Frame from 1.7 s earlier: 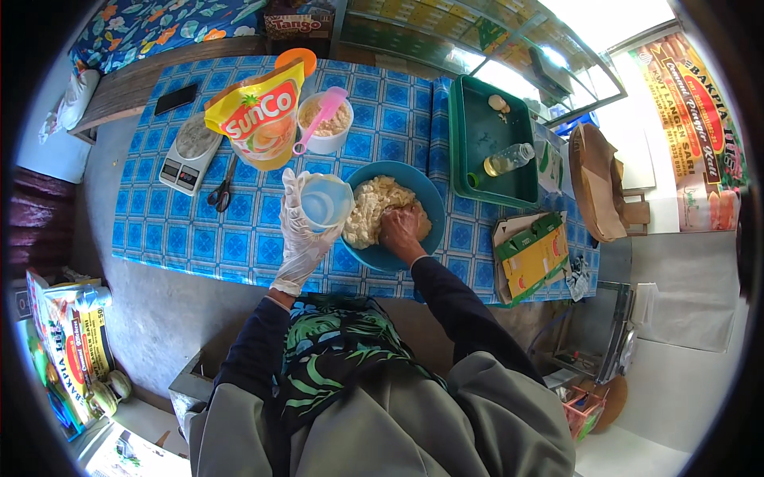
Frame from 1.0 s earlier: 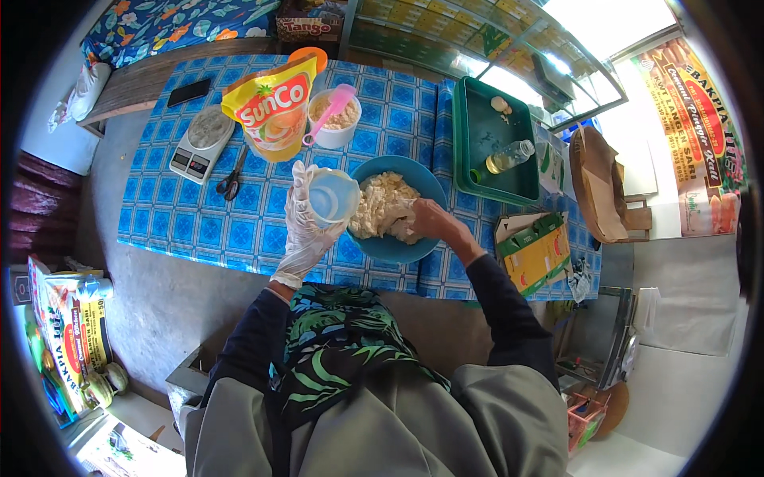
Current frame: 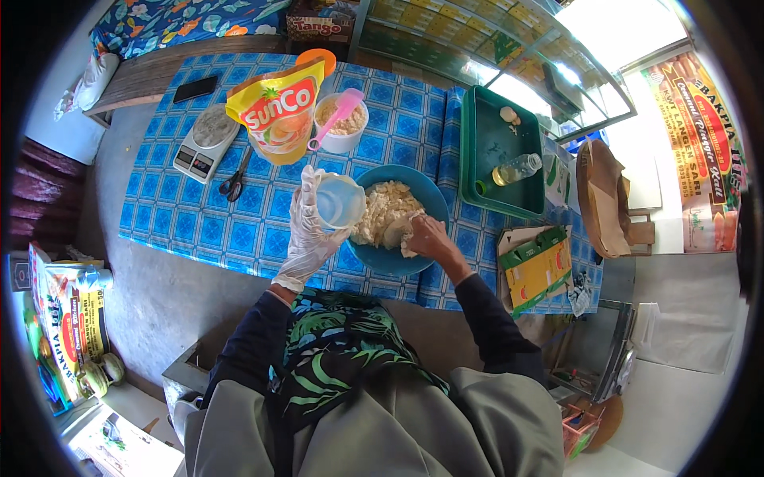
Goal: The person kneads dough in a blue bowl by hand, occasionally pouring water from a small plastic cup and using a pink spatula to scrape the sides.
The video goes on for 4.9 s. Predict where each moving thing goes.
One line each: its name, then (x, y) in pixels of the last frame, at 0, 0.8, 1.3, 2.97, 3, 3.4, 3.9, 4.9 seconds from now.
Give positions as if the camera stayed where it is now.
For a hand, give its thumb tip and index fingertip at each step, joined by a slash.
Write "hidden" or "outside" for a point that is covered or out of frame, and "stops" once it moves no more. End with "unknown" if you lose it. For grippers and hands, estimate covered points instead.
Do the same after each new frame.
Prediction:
small clear plastic measuring cup: (338, 203) (381, 197) (390, 190) (263, 195) stops
left hand: (351, 222)/(308, 171) (368, 222)/(397, 180) (376, 214)/(409, 183) (288, 242)/(268, 221) (296, 239)/(280, 218) (350, 218)/(337, 202) (336, 216)/(333, 211) (345, 210)/(338, 202)
right hand: (409, 238)/(412, 229) (406, 219)/(406, 207) (400, 218)/(397, 205) (359, 243)/(359, 236) (358, 240)/(359, 234) (385, 225)/(384, 216) (393, 228)/(392, 214) (379, 224)/(380, 220)

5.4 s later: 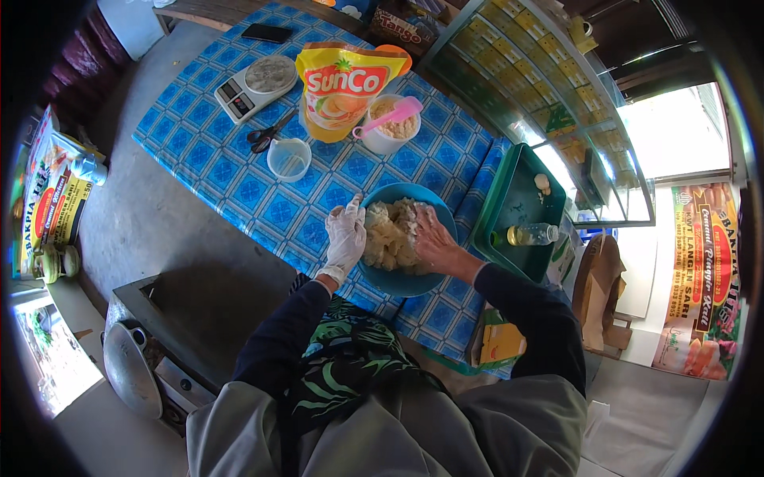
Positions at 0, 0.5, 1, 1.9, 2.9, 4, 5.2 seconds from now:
lump of pale dough: (395, 235) (394, 236) (393, 238) (396, 239) (407, 234) (404, 240) (410, 227)
left hand: (357, 207)/(360, 199) (357, 208)/(358, 199) (359, 212)/(359, 200) (357, 211)/(354, 201) (361, 214)/(363, 207) (363, 214)/(364, 204) (371, 220)/(368, 207)
right hand: (425, 250)/(418, 239) (395, 230)/(397, 228) (423, 256)/(420, 246) (412, 246)/(411, 227) (411, 260)/(410, 245) (411, 282)/(407, 265) (381, 255)/(378, 248)

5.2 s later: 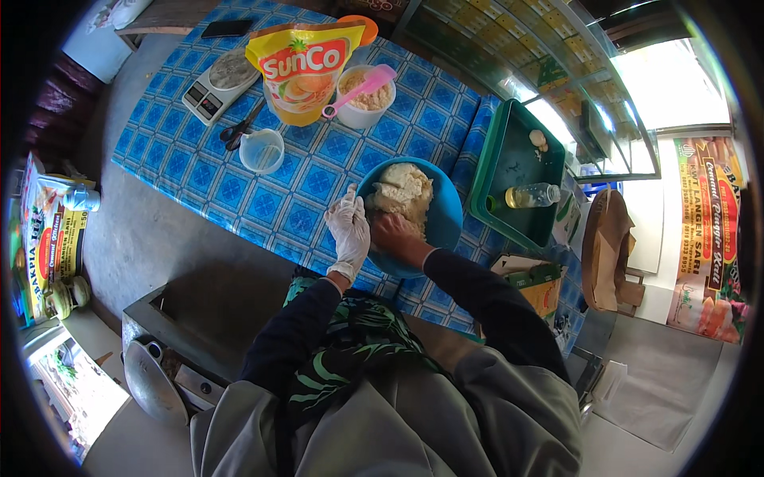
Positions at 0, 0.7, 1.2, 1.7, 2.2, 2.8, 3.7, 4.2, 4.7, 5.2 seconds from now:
lump of pale dough: (401, 200) (396, 204) (394, 203) (408, 210) (412, 212) (400, 204) (401, 204) (422, 205) (404, 216) (399, 217)
right hand: (374, 233)/(371, 226) (395, 229)/(401, 213) (387, 217)/(391, 199) (364, 217)/(368, 204) (420, 216)/(422, 213) (406, 227)/(407, 219) (388, 245)/(388, 236) (436, 227)/(445, 198) (383, 223)/(384, 211) (402, 222)/(401, 211)

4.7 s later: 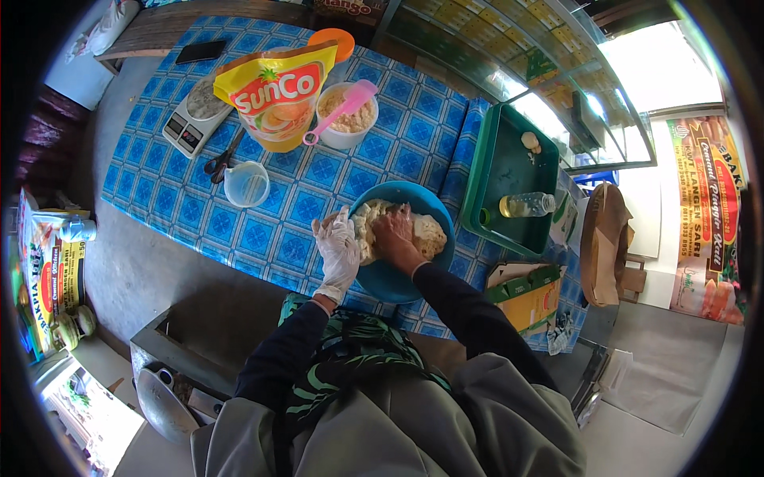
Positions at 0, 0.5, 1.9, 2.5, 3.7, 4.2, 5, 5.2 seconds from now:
lump of pale dough: (398, 233) (392, 236) (390, 232) (398, 228) (391, 229) (400, 217) (390, 222) (389, 220)
right hand: (376, 242)/(377, 229) (395, 241)/(394, 230) (385, 269)/(386, 251) (375, 231)/(374, 224) (429, 269)/(424, 249) (367, 239)/(361, 227) (396, 242)/(400, 231) (395, 235)/(399, 227)

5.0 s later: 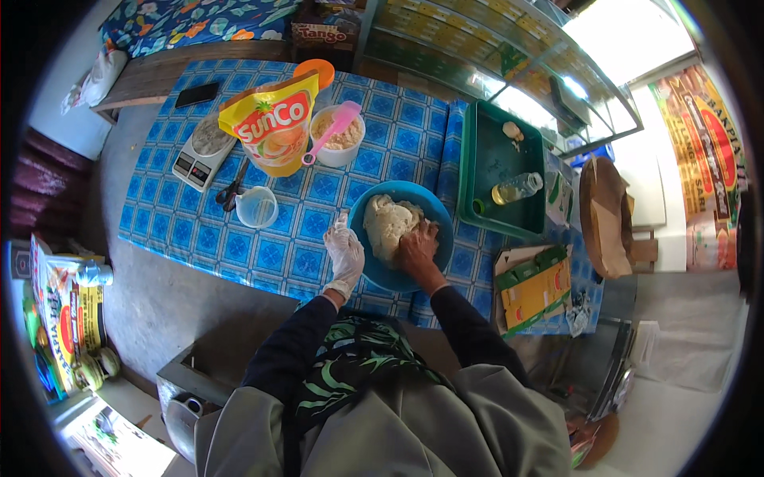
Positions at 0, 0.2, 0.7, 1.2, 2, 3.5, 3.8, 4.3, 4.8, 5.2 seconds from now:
small clear oil bottle: (517, 188) (517, 188) (517, 188) (517, 188) (517, 188) (397, 196) (382, 196) (363, 208) (348, 209) (349, 203)
lump of pale dough: (393, 228) (392, 227) (407, 233) (406, 238) (389, 235) (396, 240) (391, 238) (397, 239) (401, 233) (405, 232)
left hand: (348, 231)/(346, 212) (350, 229)/(347, 210) (355, 227)/(353, 207) (356, 226)/(356, 205) (388, 197)/(371, 168) (391, 206)/(419, 186) (375, 204)/(404, 191) (363, 223)/(371, 188) (357, 219)/(347, 188) (358, 215)/(344, 185)
right hand: (401, 246)/(404, 235) (400, 240)/(403, 232) (414, 242)/(424, 221) (422, 252)/(426, 248) (401, 235)/(409, 230) (429, 218)/(418, 215) (412, 221)/(408, 212) (398, 263)/(397, 253) (380, 247)/(381, 244) (382, 242)/(385, 241)

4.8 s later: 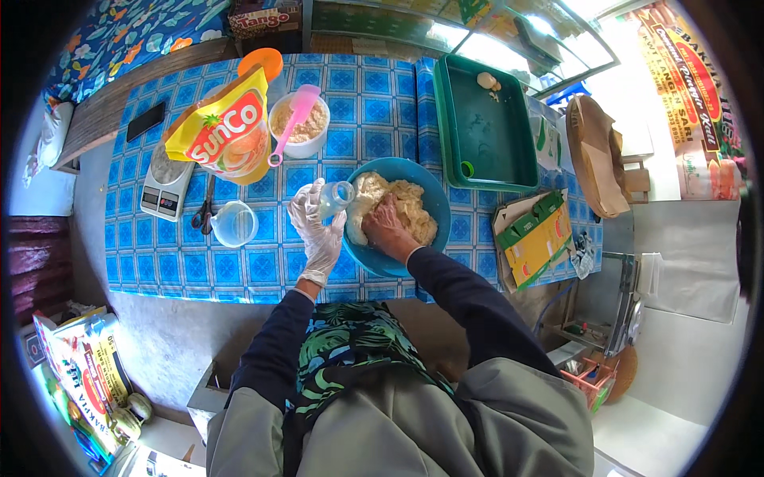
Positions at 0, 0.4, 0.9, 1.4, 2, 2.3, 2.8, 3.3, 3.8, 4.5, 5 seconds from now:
lump of pale dough: (390, 210) (394, 208) (389, 213) (382, 209) (389, 214) (398, 214) (403, 220) (393, 211) (387, 215) (397, 218) (389, 214)
right hand: (371, 229)/(372, 225) (373, 223)/(375, 222) (413, 255)/(408, 241) (377, 225)/(378, 225) (372, 234)/(376, 224) (358, 226)/(361, 222) (410, 239)/(413, 225) (374, 229)/(375, 224) (393, 245)/(396, 231) (384, 214)/(386, 202) (386, 230)/(388, 228)

